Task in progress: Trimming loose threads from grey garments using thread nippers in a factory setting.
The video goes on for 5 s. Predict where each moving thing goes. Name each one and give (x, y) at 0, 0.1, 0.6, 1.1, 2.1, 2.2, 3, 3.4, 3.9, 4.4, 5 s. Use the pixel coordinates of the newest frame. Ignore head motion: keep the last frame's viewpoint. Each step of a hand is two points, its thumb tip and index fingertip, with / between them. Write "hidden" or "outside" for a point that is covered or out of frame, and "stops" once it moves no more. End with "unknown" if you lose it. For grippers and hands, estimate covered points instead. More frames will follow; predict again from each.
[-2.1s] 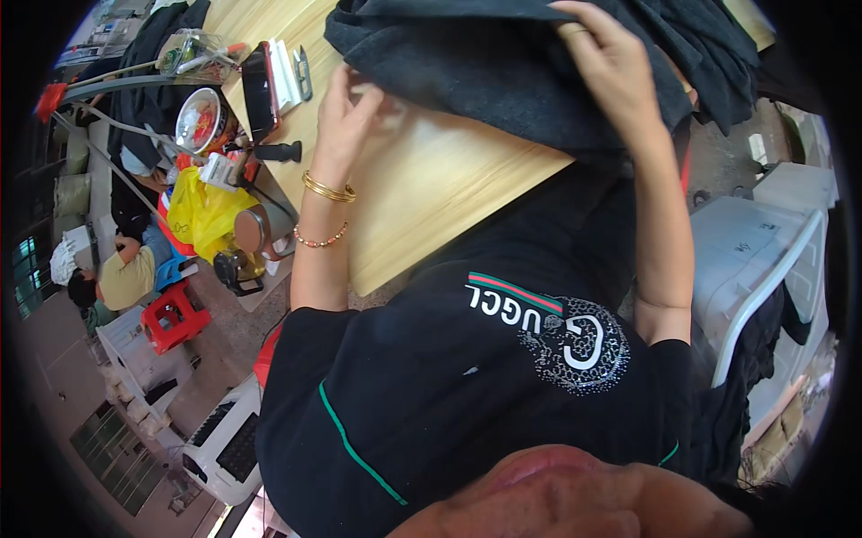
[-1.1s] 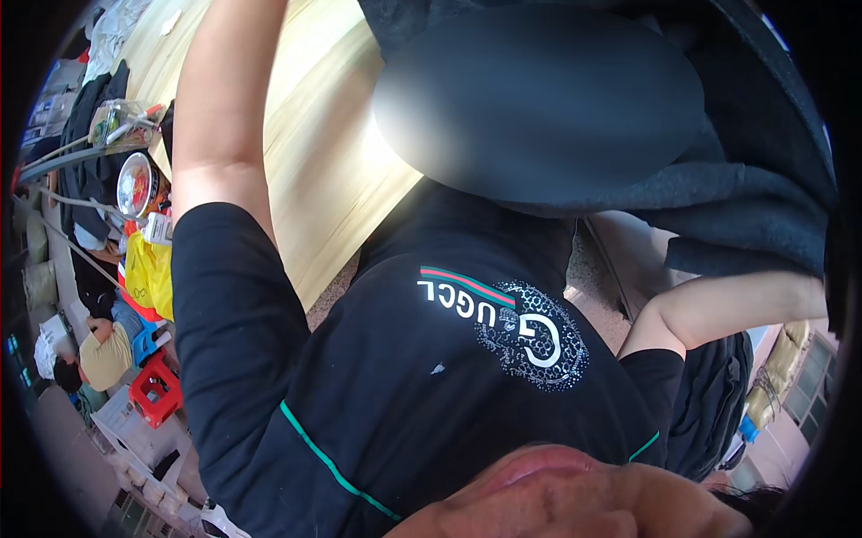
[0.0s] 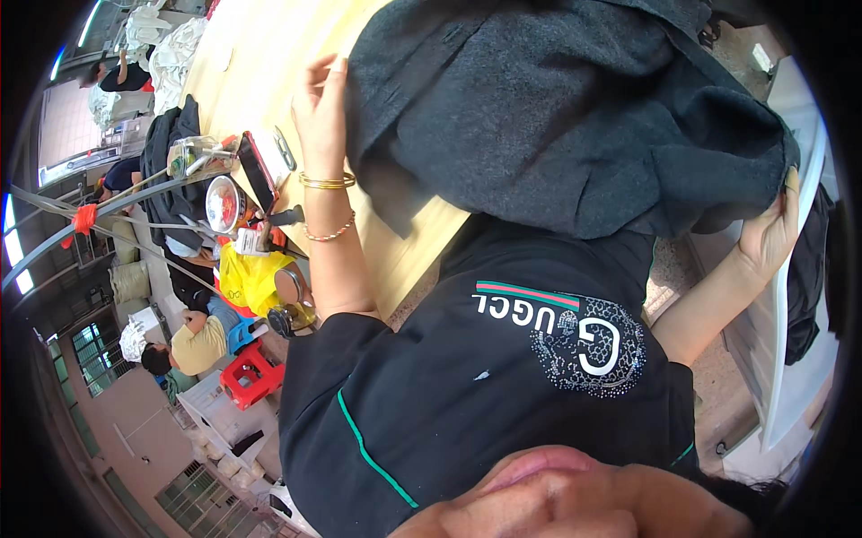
dark grey buttoned cardigan: (552, 121) (561, 121) (586, 107) (610, 94) (632, 91) (634, 92) (581, 101) (567, 116) (550, 131) (551, 131) (583, 117)
left hand: (341, 61)/(337, 55) (358, 58)/(334, 47) (438, 39)/(435, 30) (602, 124)/(599, 120) (573, 130)/(578, 108) (573, 132)/(578, 109) (600, 138)/(613, 126) (575, 119)/(584, 105) (457, 117)/(471, 104) (469, 110)/(475, 105) (556, 111)/(566, 101)
right hand: (789, 181)/(783, 157) (788, 179)/(782, 156) (765, 153)/(776, 132) (589, 191)/(576, 169) (613, 157)/(616, 118) (613, 159)/(616, 110) (625, 155)/(638, 141) (645, 187)/(645, 164) (644, 212)/(641, 190) (639, 204)/(637, 183) (626, 214)/(623, 197)

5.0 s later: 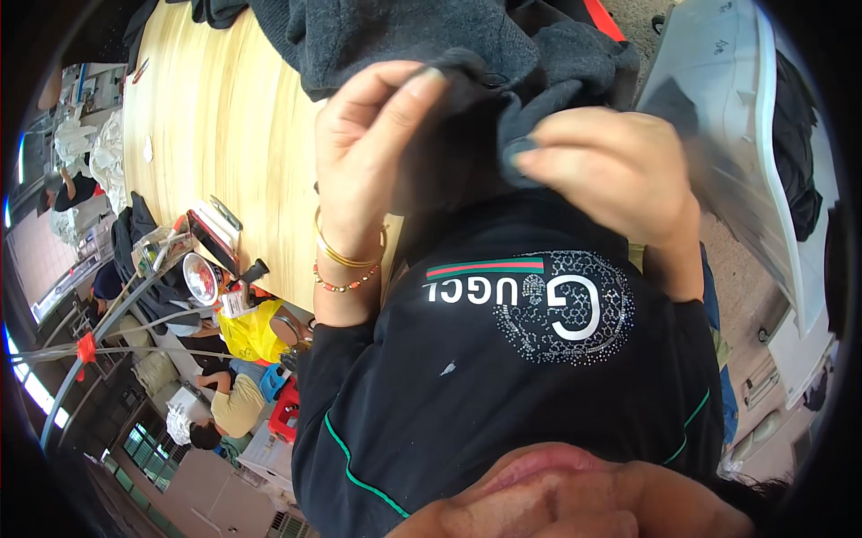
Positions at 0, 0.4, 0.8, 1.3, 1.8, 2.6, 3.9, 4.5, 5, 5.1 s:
dark grey buttoned cardigan: (458, 81) (467, 68) (453, 78) (454, 78) (460, 78) (474, 109) (465, 102) (468, 102) (479, 109) (482, 107)
left hand: (425, 89)/(433, 71) (473, 122)/(470, 95) (480, 143)/(464, 103) (474, 137)/(472, 108) (468, 122)/(476, 104) (361, 131)/(361, 117) (484, 137)/(473, 90) (502, 140)/(500, 116) (444, 96)/(451, 88) (442, 105)/(442, 95)
right hand: (556, 167)/(541, 152) (522, 140)/(514, 121) (538, 131)/(496, 84) (527, 130)/(521, 98) (518, 119)/(520, 95) (635, 66)/(627, 39) (539, 130)/(519, 107) (543, 139)/(535, 107) (562, 113)/(548, 82) (586, 116)/(575, 95)

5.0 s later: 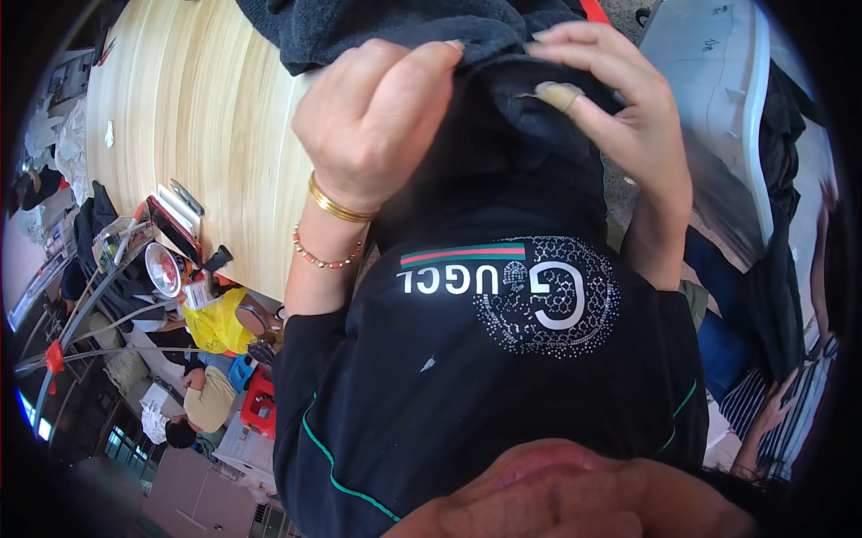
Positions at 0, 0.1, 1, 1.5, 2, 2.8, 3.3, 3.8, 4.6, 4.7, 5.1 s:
dark grey buttoned cardigan: (471, 81) (473, 79) (468, 69) (462, 69) (457, 60) (475, 77) (526, 56) hidden hidden hidden hidden
left hand: (435, 64)/(446, 55) (431, 74)/(434, 63) (491, 118)/(491, 90) (496, 137)/(474, 85) (469, 147)/(470, 117) (314, 101)/(326, 97) (329, 66)/(337, 72) (367, 7)/outside unknown
right hand: (558, 91)/(548, 59) (582, 97)/(572, 75) (524, 171)/(517, 158) (535, 129)/(519, 104) (505, 141)/(509, 108) (494, 89)/(519, 18) (664, 44)/(652, 31) unknown

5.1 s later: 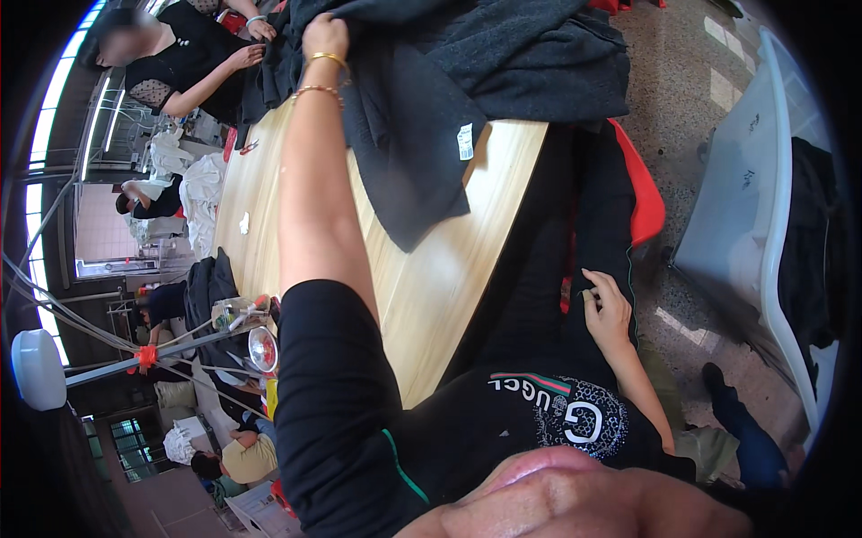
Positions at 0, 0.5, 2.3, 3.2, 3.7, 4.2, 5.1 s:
dark grey buttoned cardigan: (391, 27) (266, 64) (413, 245) (418, 298) (404, 312) (413, 315) (427, 278)
left hand: (328, 19)/(328, 15) (56, 140)/(68, 105) (248, 252)/(256, 233) (467, 406)/(482, 387) (437, 406)/(425, 382) (329, 379)/(330, 351) (192, 258)/(195, 239)
right hand: (592, 296)/(587, 272) (588, 295)/(584, 273) (593, 291)/(590, 266) (607, 222)/(609, 184) (443, 186)/(433, 162) (347, 208)/(365, 183) unknown

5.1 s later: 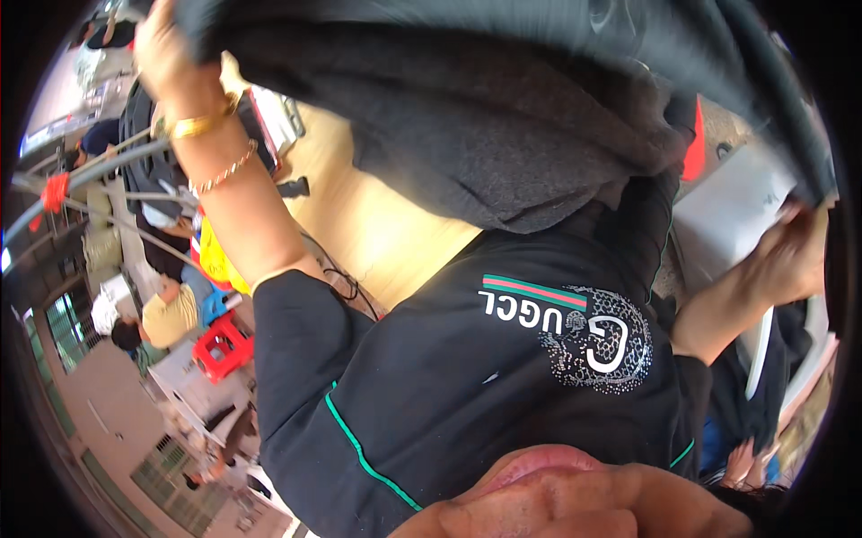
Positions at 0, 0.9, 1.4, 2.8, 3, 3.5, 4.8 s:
dark grey buttoned cardigan: (498, 101) (506, 140) (507, 145) (505, 150) (506, 150) (509, 150) (510, 140)
metal thread nippers: (294, 117) (301, 103) (312, 73) (560, 168) (554, 169) (557, 170) (653, 171)
left hand: outside (298, 100)/(275, 100) (316, 88)/(305, 81) (500, 159)/(515, 197) unknown

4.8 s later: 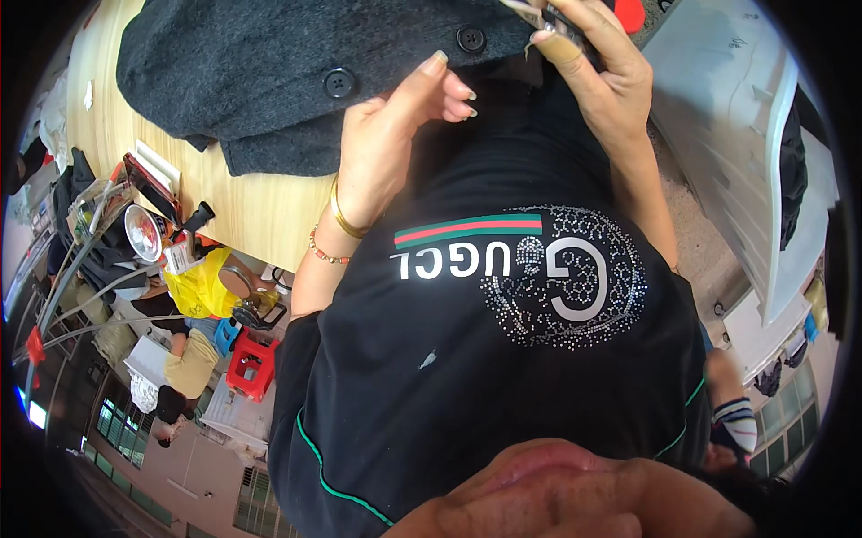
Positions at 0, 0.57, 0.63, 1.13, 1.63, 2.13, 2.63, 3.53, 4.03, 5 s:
dark grey buttoned cardigan: (317, 74) (323, 57) (325, 56) (315, 60) (350, 57) (386, 30) (397, 13) (321, 33) (309, 43) (312, 41)
metal thread nippers: (541, 17) (545, 61) (541, 61) (518, 60) (627, 42) (623, 48) (620, 44) (556, 8) (549, 7) (532, 2)
left hand: (430, 65)/(460, 88) (416, 59)/(464, 64) (413, 60)/(463, 64) (417, 58)/(464, 59) (526, 60)/(527, 49) (535, 13)/(546, 14) (522, 6)/(550, 10) outside outside outside
right hand: (539, 40)/outside (539, 79)/(531, 29) (534, 79)/(526, 30) (524, 84)/(512, 28) (622, 61)/(626, 19) (618, 69)/(634, 30) (609, 58)/(620, 14) (549, 27)/outside (543, 27)/outside (531, 21)/outside

